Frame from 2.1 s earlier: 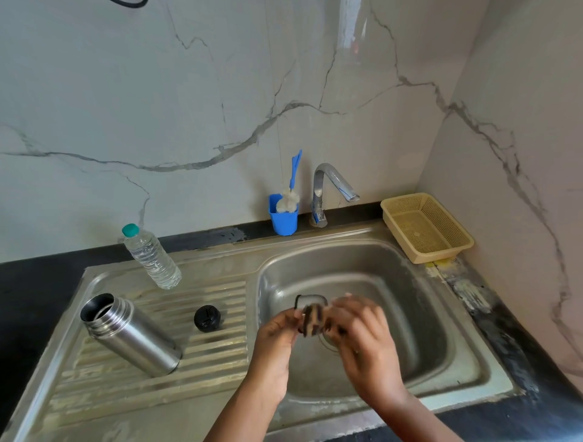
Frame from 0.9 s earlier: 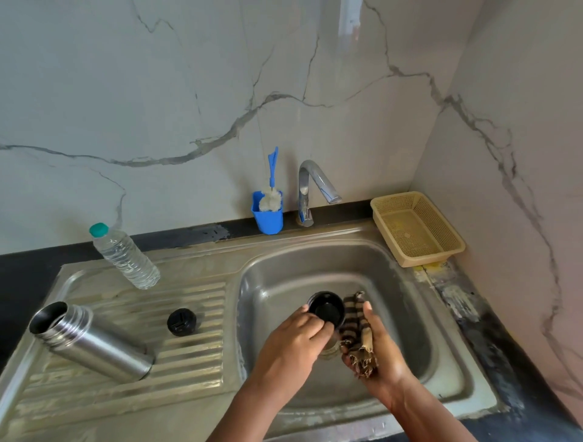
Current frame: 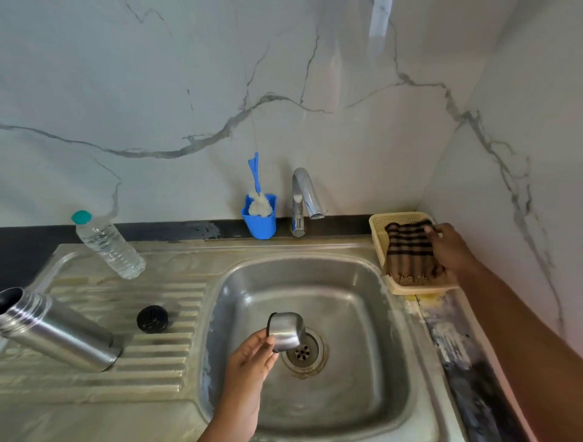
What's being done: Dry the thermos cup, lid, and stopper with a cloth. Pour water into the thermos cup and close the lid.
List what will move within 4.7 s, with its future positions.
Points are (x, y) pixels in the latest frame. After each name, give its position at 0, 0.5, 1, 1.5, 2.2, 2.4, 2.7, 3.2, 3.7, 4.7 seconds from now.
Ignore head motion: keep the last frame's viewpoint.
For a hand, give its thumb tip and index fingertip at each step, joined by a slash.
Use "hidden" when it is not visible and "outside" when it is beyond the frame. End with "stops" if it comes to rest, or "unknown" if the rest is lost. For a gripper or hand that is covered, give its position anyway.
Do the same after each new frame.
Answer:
stainless steel thermos flask: (55, 331) (55, 331) (55, 331) (55, 331) (50, 335) (13, 362) outside stops
steel cup lid: (286, 332) (270, 340) (198, 356) (146, 366) (110, 379) stops
clear plastic water bottle: (110, 247) (110, 247) (110, 247) (110, 247) (110, 247) (110, 247) (110, 247) (110, 247) (110, 247) (82, 277)
teal bottle cap: (82, 217) (82, 217) (82, 217) (82, 217) (82, 217) (82, 217) (82, 217) (82, 217) (82, 217) (32, 235)
left hand: (272, 342)/(278, 336) (260, 352)/(262, 341) (192, 370)/(203, 354) (121, 389)/(128, 368) (59, 356)/(43, 318) (12, 395)/(4, 340) outside outside (52, 242)/(54, 219) (33, 251)/(38, 230)
right hand: (428, 227)/(427, 229) (430, 248)/(434, 243) (195, 381)/(180, 335) (151, 374)/(151, 336) (49, 353)/(71, 310) (10, 384)/(41, 332) outside/(16, 379) (76, 384)/(67, 335) (85, 254)/(92, 215) (22, 261)/(28, 233)

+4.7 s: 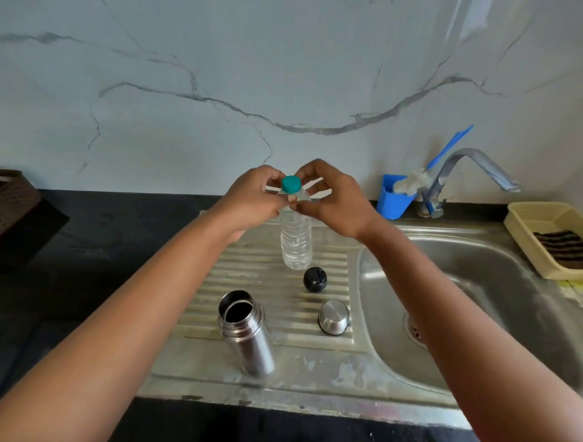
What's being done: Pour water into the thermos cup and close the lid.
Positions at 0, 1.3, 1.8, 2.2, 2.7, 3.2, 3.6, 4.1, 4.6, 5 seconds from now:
clear plastic water bottle: (295, 230) (336, 348) (334, 349) (335, 346) (337, 347) (324, 350) (327, 349) (328, 351) (325, 346) (326, 346)
teal bottle cap: (291, 184) (343, 325) (339, 329) (340, 334) (340, 331) (346, 324) (353, 372) hidden hidden hidden
left hand: (295, 197)/(292, 180) (368, 357)/(345, 315) (359, 356)/(351, 318) (359, 353)/(345, 312) (364, 352)/(346, 312) (346, 356)/(329, 327) (356, 358)/(332, 322) (361, 370)/(328, 311) (274, 333)/(223, 285) (279, 345)/(241, 300)
right hand: (292, 204)/(297, 180) (355, 344)/(344, 314) (331, 334)/(336, 328) (347, 337)/(313, 322) (348, 333)/(318, 322) (350, 333)/(347, 326) (354, 383)/(345, 362) (313, 381)/(322, 323) (307, 382)/(317, 344) (308, 378)/(317, 349)

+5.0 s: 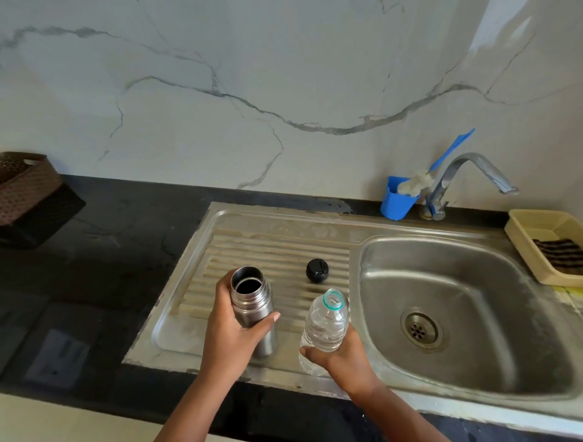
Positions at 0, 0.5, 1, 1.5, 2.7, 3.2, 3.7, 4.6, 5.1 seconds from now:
stainless steel thermos flask: (255, 313) (312, 315) (318, 315) stops
clear plastic water bottle: (324, 333) (377, 295) (378, 295) (401, 279) (409, 269) (411, 268) (410, 266) (413, 262) (415, 258)
left hand: (281, 320)/(249, 274) (334, 330)/(315, 276) stops
right hand: (306, 356)/(316, 330) (362, 324)/(370, 292) (383, 318)/(380, 286) (407, 295)/(397, 258) (422, 289)/(406, 245) (422, 287)/(405, 243) (426, 285)/(406, 241) (430, 280)/(408, 237) (434, 276)/(411, 235)

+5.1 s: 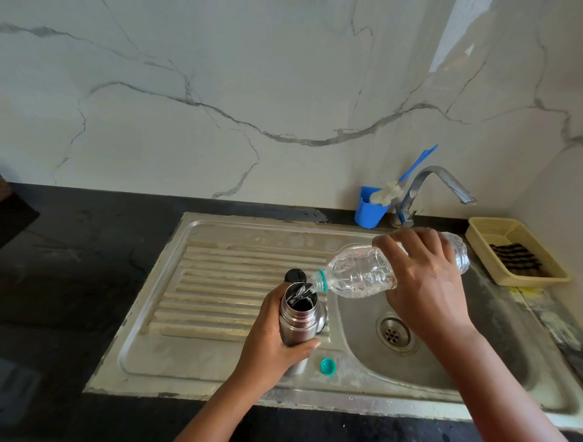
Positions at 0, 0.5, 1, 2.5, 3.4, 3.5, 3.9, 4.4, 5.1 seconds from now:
clear plastic water bottle: (389, 267) (391, 265) (397, 263) (401, 258) (382, 240) (375, 239) (361, 222) (362, 269) (387, 329)
left hand: (318, 343)/(298, 288) (318, 344)/(297, 288) (318, 345)/(296, 289) (320, 345)/(297, 288) (320, 344)/(296, 288) (321, 345)/(295, 288) (321, 344)/(294, 286) (316, 342)/(293, 290) (340, 378)/(347, 346)
right hand: (407, 283)/(385, 245) (408, 280)/(386, 243) (417, 276)/(395, 239) (427, 266)/(399, 235) (397, 239)/(371, 220) (387, 228)/(363, 218) (356, 204)/(338, 207) (368, 290)/(359, 252) (384, 358)/(384, 319)

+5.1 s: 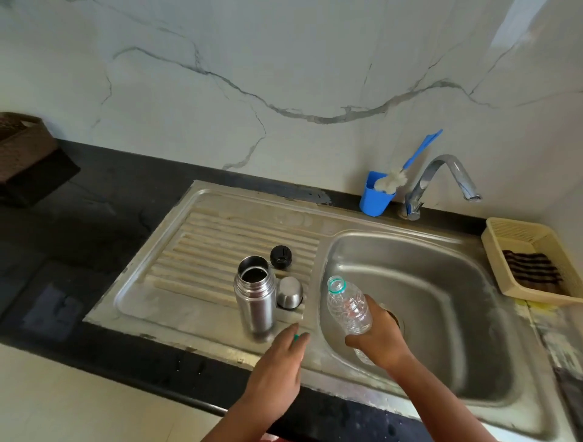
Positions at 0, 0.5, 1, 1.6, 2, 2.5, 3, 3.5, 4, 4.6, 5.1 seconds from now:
clear plastic water bottle: (353, 316) (360, 327) (378, 323) (392, 314) (395, 318) (401, 314) (407, 327) (391, 293) (314, 175) (266, 189) (260, 186)
teal bottle cap: (296, 338) (327, 318) (374, 289) (393, 261) (407, 254) (421, 249) (426, 251) (404, 232) (304, 129) (266, 161) (256, 155)
left hand: (298, 353)/(311, 325) (317, 323)/(322, 312) (378, 295)/(368, 285) (400, 270)/(388, 264) (411, 264)/(407, 241) (438, 268)/(429, 244) (430, 256)/(442, 243) (438, 254)/(434, 196) (320, 162)/(313, 122) (272, 181)/(264, 160) (263, 181)/(250, 160)
right hand: (344, 343)/(351, 306) (362, 358)/(363, 326) (376, 353)/(378, 317) (385, 334)/(384, 301) (388, 338)/(385, 309) (397, 332)/(389, 308) (409, 350)/(380, 313) (392, 315)/(369, 270) (302, 191)/(313, 156) (265, 196)/(276, 171) (270, 208)/(282, 181)

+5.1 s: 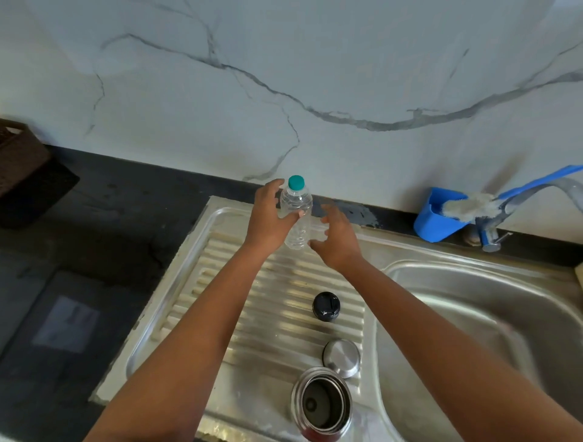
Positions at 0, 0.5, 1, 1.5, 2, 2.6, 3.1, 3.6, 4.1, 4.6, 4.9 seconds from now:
stainless steel thermos flask: (321, 406) (321, 406) (321, 406) (321, 406) (314, 417) (313, 415) (316, 409) (316, 407) (316, 408) (315, 411) (312, 416)
black thermos stopper: (326, 306) (327, 305) (338, 288) (333, 411) (323, 419) (322, 435) (325, 426) (322, 434) (324, 417) (323, 416) (322, 406)
left hand: (302, 212)/(284, 182) (306, 306)/(308, 288) (291, 299)/(318, 271) (281, 411)/(300, 381) outside/(331, 380) outside/(331, 378) (337, 440)/(336, 379) outside/(331, 374) outside/(331, 376) outside/(332, 377) outside/(334, 379)
right hand: (309, 242)/(324, 206) (320, 323)/(324, 285) (325, 310)/(337, 270) outside/(327, 374) outside/(303, 381) outside/(278, 387) (315, 423)/(305, 360) (319, 429)/(298, 381) (333, 437)/(288, 384) outside/(296, 379) (302, 440)/(334, 389)

